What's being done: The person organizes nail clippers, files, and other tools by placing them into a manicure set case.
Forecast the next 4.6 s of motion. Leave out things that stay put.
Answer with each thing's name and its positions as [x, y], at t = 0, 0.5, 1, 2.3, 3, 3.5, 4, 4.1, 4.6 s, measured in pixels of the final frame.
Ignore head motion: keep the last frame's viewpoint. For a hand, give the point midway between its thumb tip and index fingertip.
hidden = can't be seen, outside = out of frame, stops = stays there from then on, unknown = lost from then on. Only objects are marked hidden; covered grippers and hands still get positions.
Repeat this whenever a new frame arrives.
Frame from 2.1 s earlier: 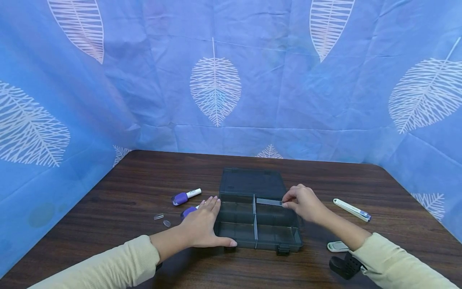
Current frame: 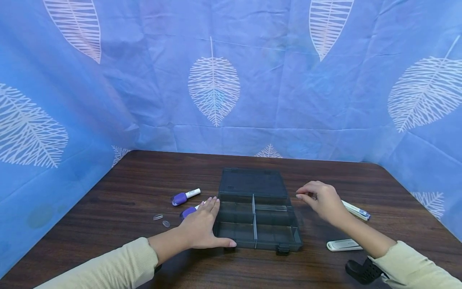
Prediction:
clear glass nail file: [321, 207] [321, 207] [325, 210] hidden [323, 209] [318, 200] [311, 193] [308, 193] [288, 199]
right hand: [302, 196] [330, 205] [338, 214] unknown

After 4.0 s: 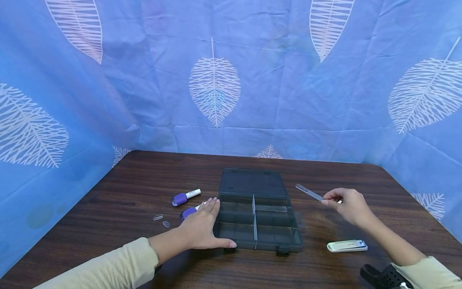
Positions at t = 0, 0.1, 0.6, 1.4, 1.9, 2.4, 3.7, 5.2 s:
clear glass nail file: [312, 193] [308, 194] [288, 200] [272, 211] [272, 214] stops
right hand: [328, 202] [325, 202] [305, 206] [288, 212] [286, 215] [285, 211] [333, 222] [362, 246]

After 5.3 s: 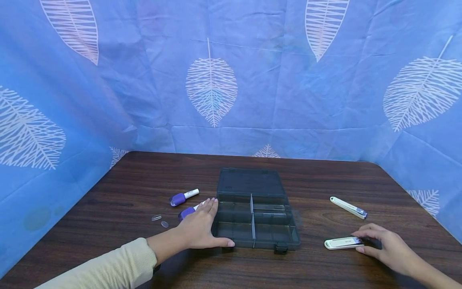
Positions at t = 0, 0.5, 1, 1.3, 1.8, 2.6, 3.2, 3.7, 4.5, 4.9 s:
cream nail clipper: [344, 243] [340, 242] [336, 236] [333, 230] [313, 217] [280, 221] [274, 226] stops
right hand: [360, 243] [358, 246] [355, 242] [352, 235] [333, 222] [298, 224] [289, 226] [288, 230] [287, 224] [301, 203]

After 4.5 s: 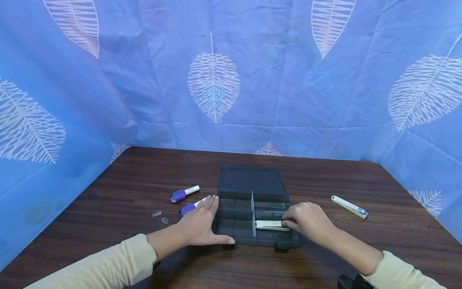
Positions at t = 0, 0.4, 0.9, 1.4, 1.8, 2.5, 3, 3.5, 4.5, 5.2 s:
cream nail clipper: [349, 206] [349, 206] [349, 206] [349, 206] [349, 206] [350, 206] [351, 207] [350, 209] [336, 207] [316, 207]
right hand: [288, 222] [301, 202] [328, 194] [351, 194] [357, 201] [365, 207] [368, 211] [368, 214] [354, 210] [334, 208]

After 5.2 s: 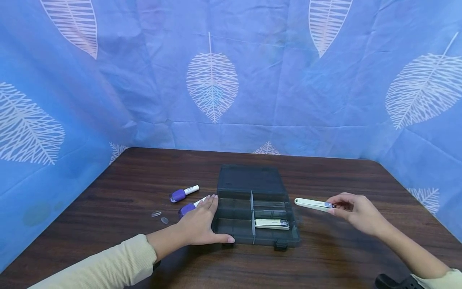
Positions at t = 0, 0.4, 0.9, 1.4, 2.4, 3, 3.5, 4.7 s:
cream nail clipper: [315, 206] [303, 209] [286, 220] [276, 229] [273, 234] stops
right hand: [333, 206] [323, 210] [305, 219] [289, 228] [288, 232] [290, 211] [292, 219] [292, 220]

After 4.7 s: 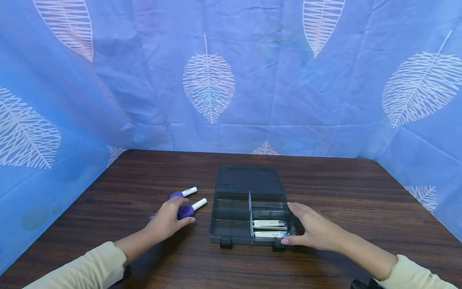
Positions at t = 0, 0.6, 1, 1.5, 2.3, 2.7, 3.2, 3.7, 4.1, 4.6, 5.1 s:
purple nail polish bottle: [191, 209] [192, 209] [192, 210] [192, 209] [197, 203] [208, 207] [227, 215] [232, 221] stops
left hand: [197, 210] [190, 215] [189, 216] [187, 213] [192, 207] [203, 209] [221, 215] [228, 222] [225, 228] [228, 223] [203, 195]

